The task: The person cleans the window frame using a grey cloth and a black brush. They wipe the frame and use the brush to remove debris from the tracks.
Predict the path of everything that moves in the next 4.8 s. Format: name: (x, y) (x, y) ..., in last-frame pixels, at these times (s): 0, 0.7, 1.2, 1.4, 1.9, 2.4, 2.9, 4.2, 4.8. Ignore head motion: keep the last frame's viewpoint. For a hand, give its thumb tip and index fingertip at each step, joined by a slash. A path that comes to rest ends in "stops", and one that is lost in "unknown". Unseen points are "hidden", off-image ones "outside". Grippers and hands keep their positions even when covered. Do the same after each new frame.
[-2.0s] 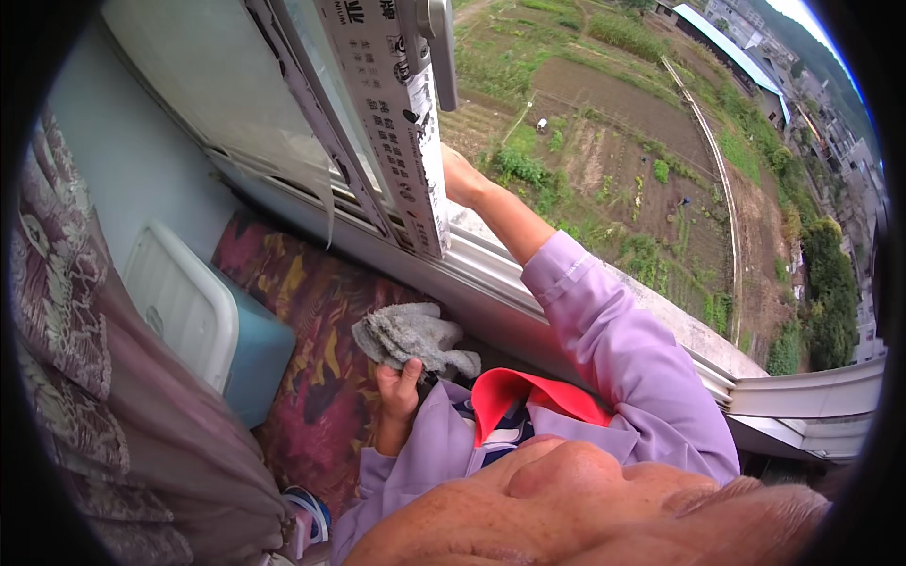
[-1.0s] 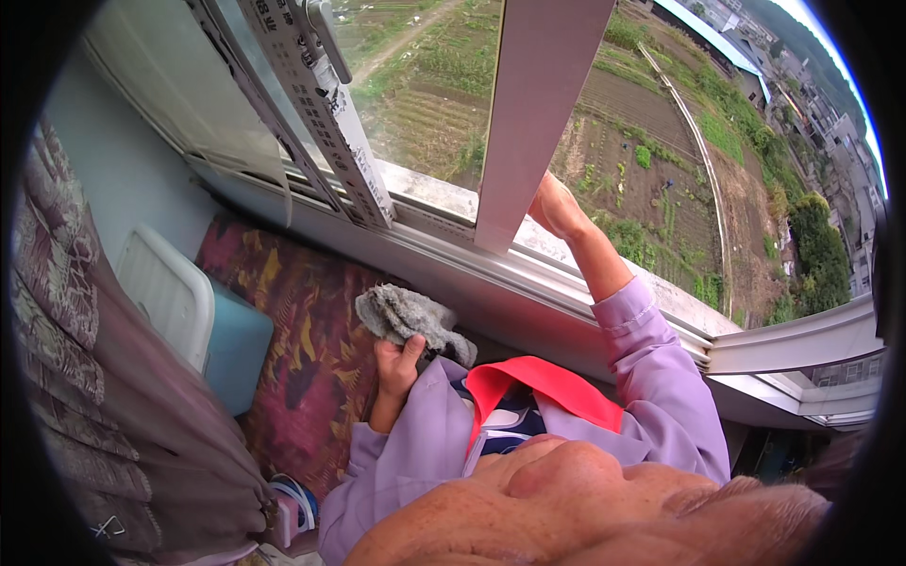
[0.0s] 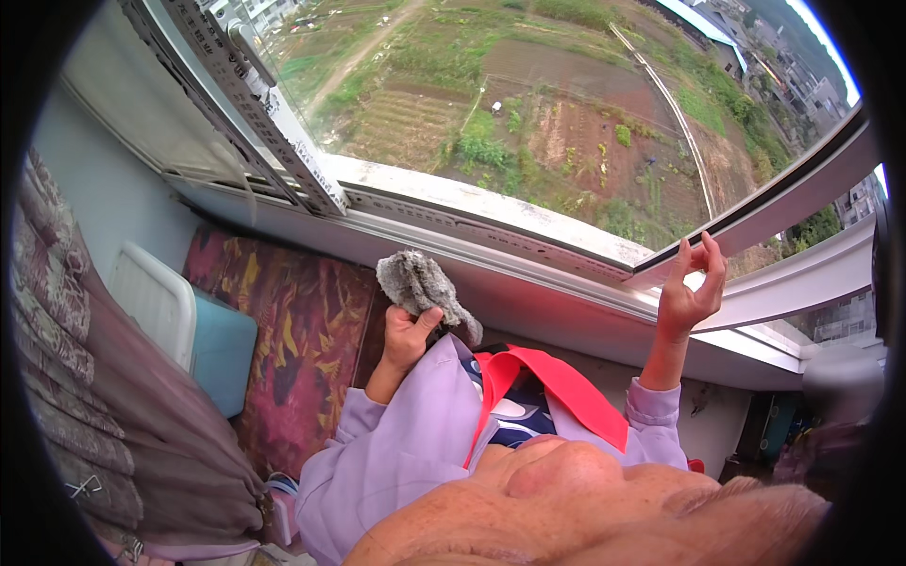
grey cloth: (422, 289) (425, 289) (437, 288) (445, 289) (458, 285) (519, 277) (552, 287) (538, 318) (587, 351)
black brush: hidden hidden hidden hidden hidden hidden (547, 340) (603, 323) (635, 338)
sliding window sash with plain white frame: (757, 212) (741, 235) (752, 271) (757, 278) (781, 273) (752, 288) stops
left hand: (437, 308)/(443, 296) (428, 311)/(431, 289) (432, 305)/(436, 286) (436, 308)/(441, 287) (469, 311)/(472, 294) (530, 308)/(534, 297) (550, 306)/(558, 296) (544, 332)/(547, 302) (562, 389)/(580, 336)
right hand: (686, 241)/(705, 234) (700, 244)/(708, 236) (732, 263)/(739, 258) (739, 268)/(745, 264) (746, 274)/(751, 267) (589, 321)/(598, 305) (541, 344)/(550, 326) (592, 352)/(587, 343) (622, 370)/(612, 363)

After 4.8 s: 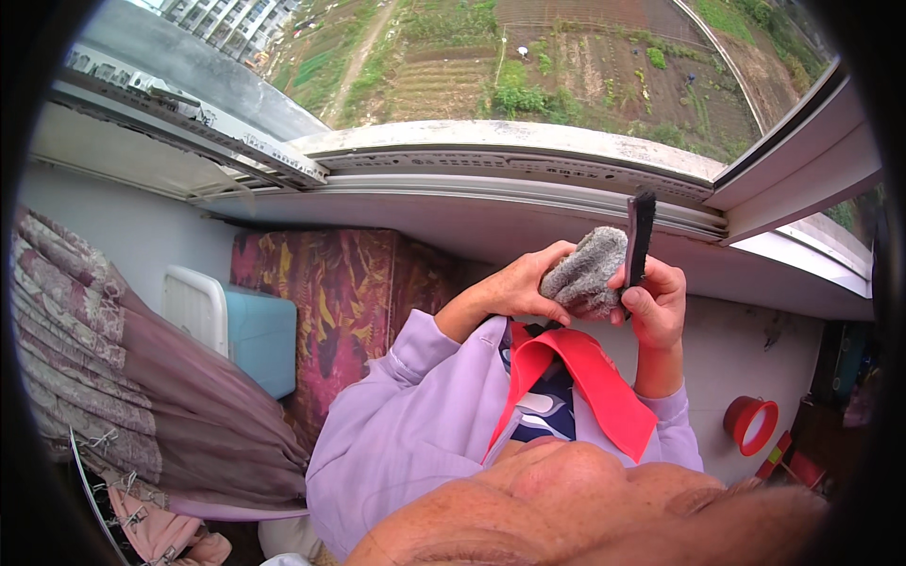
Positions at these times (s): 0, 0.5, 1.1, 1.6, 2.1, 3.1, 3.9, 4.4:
grey cloth: (587, 273) (611, 248) (598, 278) (602, 285) (616, 272) (641, 352) (632, 307) (652, 277)
black brush: (637, 248) (713, 217) (705, 227) hidden hidden (610, 240) hidden hidden
left hand: (569, 325)/(588, 258) (546, 215)/(556, 222) (589, 283)/(609, 267) (589, 271)/(614, 247) (617, 261)/(641, 244) (636, 373)/(675, 362) (633, 235)/(631, 205) (651, 299)/(655, 269)
right hand: (624, 292)/(613, 284) (703, 252)/(693, 236) (696, 263)/(694, 248) (618, 324)/(608, 319) (618, 313)/(609, 307) (614, 264)/(616, 248) (659, 294)/(639, 267) (625, 322)/(642, 284)

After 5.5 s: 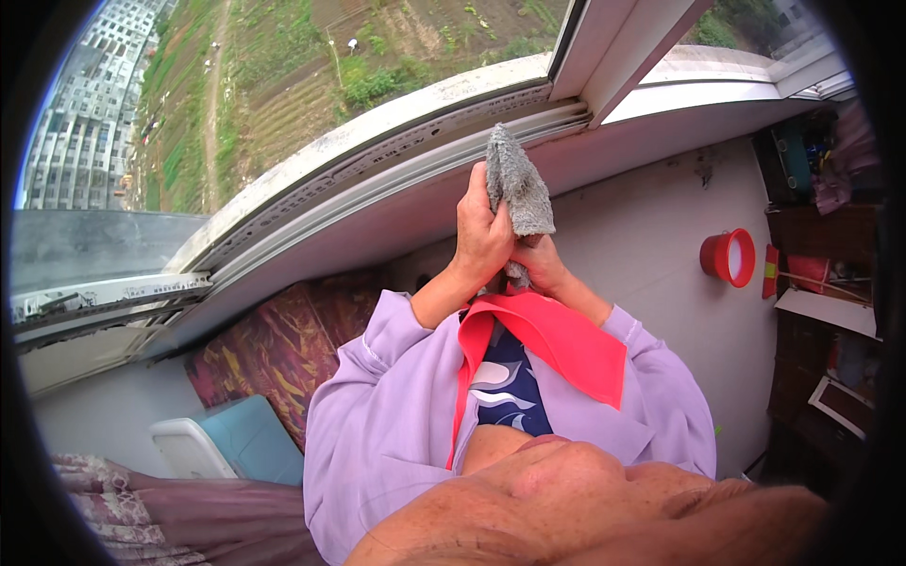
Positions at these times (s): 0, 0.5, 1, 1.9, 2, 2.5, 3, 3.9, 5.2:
grey cloth: (518, 191) (559, 156) (551, 147) (529, 156) (535, 160) (558, 153) (505, 169) (436, 183) (548, 145)
left hand: (511, 193)/(508, 165) (392, 147)/(387, 136) (367, 159)/(365, 148) (372, 165)/(376, 145) stops
right hand: (498, 244)/(496, 206) (559, 190)/(574, 155) (546, 180)/(564, 155) (522, 188)/(542, 164) (526, 188)/(544, 165) (545, 175)/(561, 157) (500, 201)/(517, 175) (440, 223)/(450, 189) (536, 166)/(550, 156)

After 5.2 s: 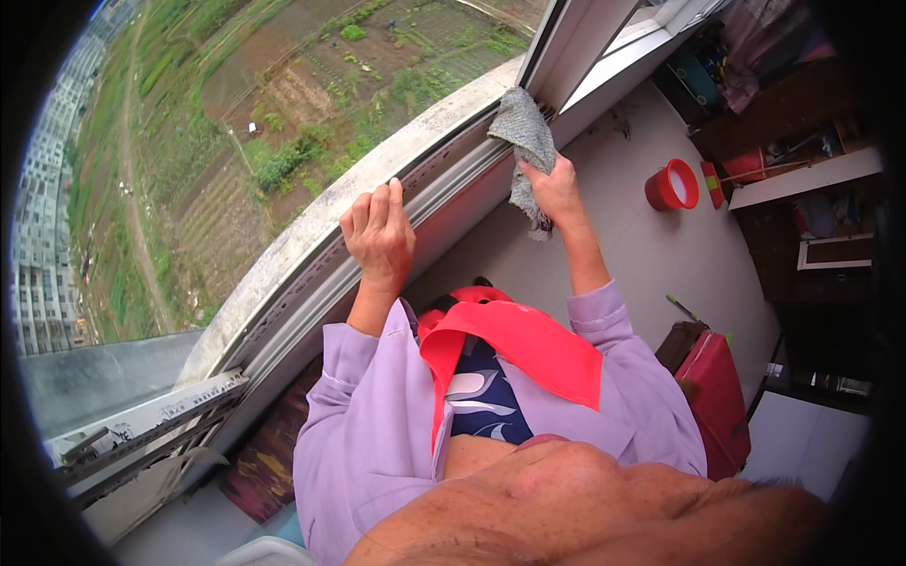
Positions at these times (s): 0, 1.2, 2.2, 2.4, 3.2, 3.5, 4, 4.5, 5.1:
grey cloth: (525, 144) (464, 204) (463, 248) (476, 252) (454, 259) (491, 233) (492, 228) (482, 195) (405, 264)
left hand: (394, 205)/(392, 180) (390, 211)/(391, 185) (457, 245)/(458, 227) (471, 258)/(474, 233) (427, 268)/(411, 256) (301, 301)/(287, 302) (256, 336)/(241, 338) stops
right hand: (523, 164)/(528, 153) (472, 237)/(471, 213) (516, 267)/(467, 234) (511, 257)/(466, 244) (478, 277)/(469, 264) (508, 248)/(497, 241) (509, 236)/(494, 231) (496, 199)/(482, 196) (416, 276)/(405, 276)

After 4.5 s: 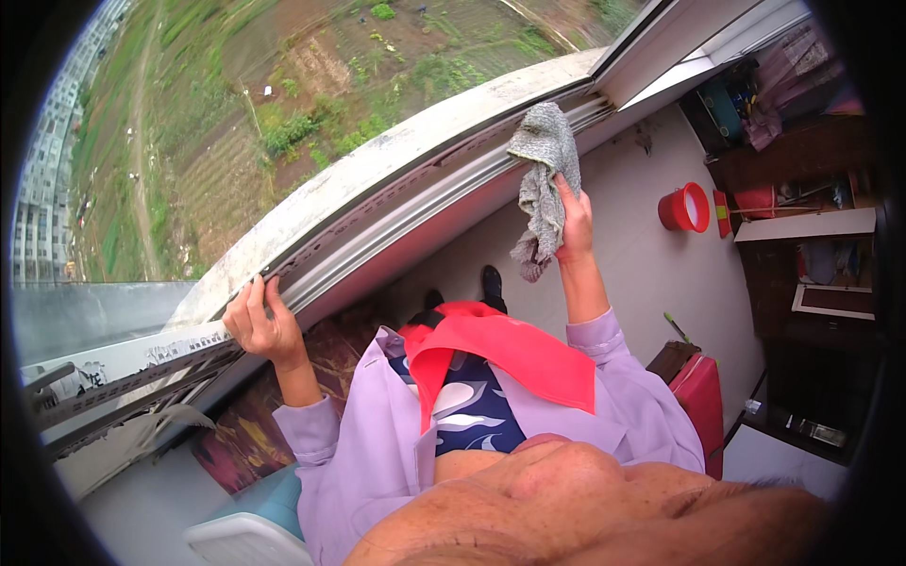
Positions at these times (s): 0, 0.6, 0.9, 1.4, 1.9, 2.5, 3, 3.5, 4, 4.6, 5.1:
grey cloth: (544, 170) (458, 224) (477, 204) (473, 206) (473, 201) (422, 238) (484, 194) (434, 225) (555, 152) (451, 215) (438, 206)
right hand: (559, 175)/(543, 171) (469, 237)/(454, 237) (482, 208)/(468, 210) (480, 210)/(464, 212) (480, 207)/(463, 208) (439, 249)/(425, 250) (496, 202)/(484, 202) (453, 229)/(440, 230) (563, 148)/(550, 154) (464, 228)/(453, 225) (457, 218)/(449, 219)

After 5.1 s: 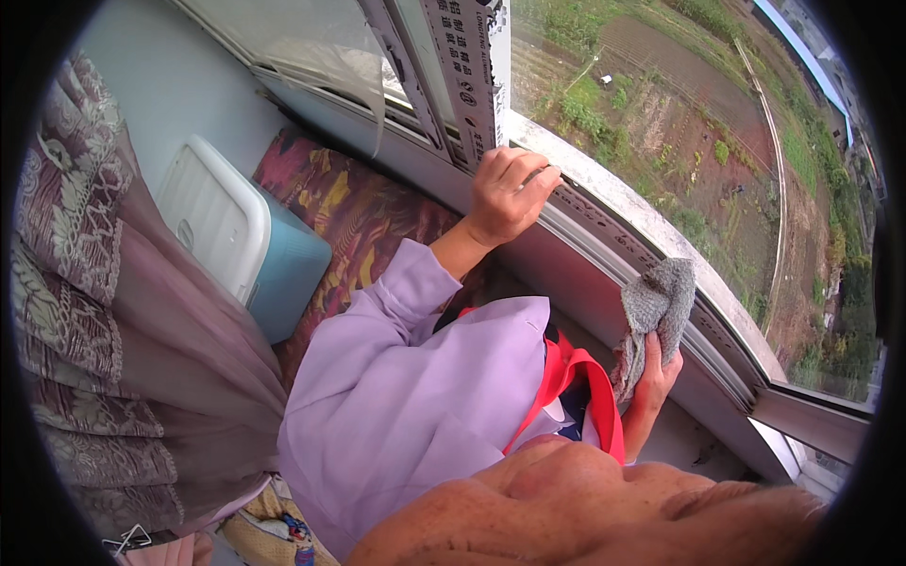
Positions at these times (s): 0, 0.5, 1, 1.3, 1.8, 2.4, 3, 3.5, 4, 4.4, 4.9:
grey cloth: (655, 311) (676, 313) (685, 321) (691, 334) (582, 244) (503, 169) (515, 185) (528, 198) (532, 209) (530, 202) (538, 222)
sliding window sash with printed tape and handle: (471, 71) (456, 41) (435, 68) (440, 71) (453, 88) stops
left hand: (553, 176)/(554, 169) (493, 132)/(491, 132) (462, 114)/(456, 122) (460, 114)/(457, 120) (489, 193)/(486, 183) (482, 169)/(478, 145) (480, 169)/(482, 146) (475, 179)/(489, 144) (487, 185)/(502, 144) (487, 179)/(500, 145) (507, 196)/(517, 153)
right hand: (653, 331)/(647, 324) (674, 335)/(666, 337) (680, 348)/(680, 338) (676, 375)/(690, 346) (605, 287)/(610, 238) (530, 187)/(525, 166) (534, 192)/(537, 178) (539, 189)/(523, 194) (548, 201)/(522, 203) (549, 205)/(528, 212) (550, 217)/(529, 210)

